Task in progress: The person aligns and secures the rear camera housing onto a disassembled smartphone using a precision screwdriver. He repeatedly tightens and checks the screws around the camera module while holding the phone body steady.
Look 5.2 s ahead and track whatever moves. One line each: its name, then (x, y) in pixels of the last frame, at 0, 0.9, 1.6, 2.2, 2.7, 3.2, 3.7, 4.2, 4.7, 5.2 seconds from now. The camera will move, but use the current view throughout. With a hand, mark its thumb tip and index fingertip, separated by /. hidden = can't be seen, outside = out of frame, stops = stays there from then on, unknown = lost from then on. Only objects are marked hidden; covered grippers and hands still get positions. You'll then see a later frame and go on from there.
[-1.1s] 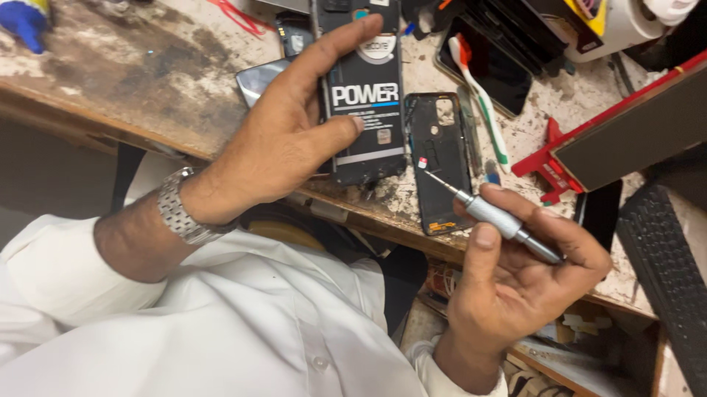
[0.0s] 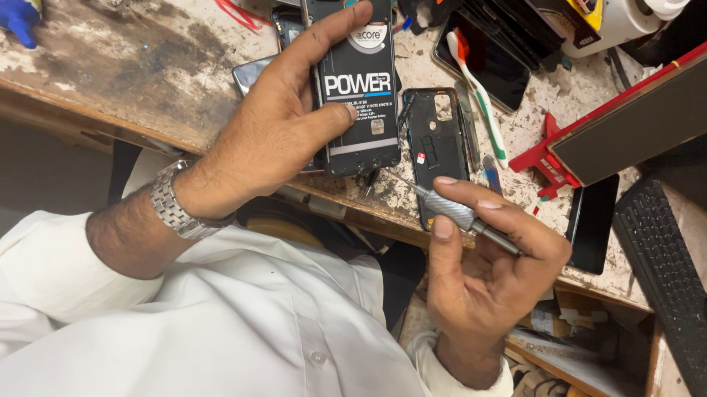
black smartphone with exposed battery: (355, 75) (362, 83) (370, 111) (378, 154) (379, 157) (383, 161) (384, 167) (386, 171) (379, 166) (381, 156)
silver precision screwdriver: (453, 211) (472, 212) (553, 226) (487, 191) (453, 174) (453, 170) (452, 166) (446, 171) (487, 202) (513, 222)
left hand: (345, 114)/(357, 18) (356, 122)/(369, 22) (370, 141)/(391, 69) (368, 171)/(364, 41) (369, 176)/(366, 52) (374, 181)/(372, 53) (370, 189)/(371, 68) (375, 192)/(375, 72) (368, 185)/(363, 74) (370, 176)/(365, 66)
right hand: (441, 218)/(497, 211) (460, 210)/(511, 209) (546, 225)/(601, 233) (471, 198)/(528, 195) (433, 180)/(482, 172) (423, 189)/(439, 164) (447, 172)/(466, 142) (438, 162)/(460, 135) (434, 175)/(445, 161) (499, 213)/(512, 213)

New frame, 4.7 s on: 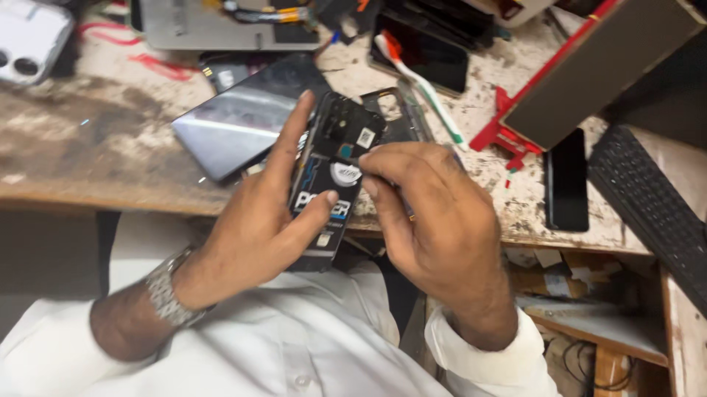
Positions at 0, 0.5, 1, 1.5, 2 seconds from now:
black smartphone with exposed battery: (331, 181) (328, 172) (328, 178) (343, 197) (347, 192)
silver precision screwdriver: (439, 193) (478, 203) (464, 206) (421, 212) (420, 214)
left hand: (325, 201)/(294, 98) (323, 193)/(288, 93) (336, 193)/(326, 116) (347, 198)/(368, 175) (349, 196)/(362, 189)
right hand: (374, 182)/(376, 167) (464, 198)/(474, 195) (458, 206)/(474, 203) (420, 220)/(448, 212) (422, 218)/(452, 219)

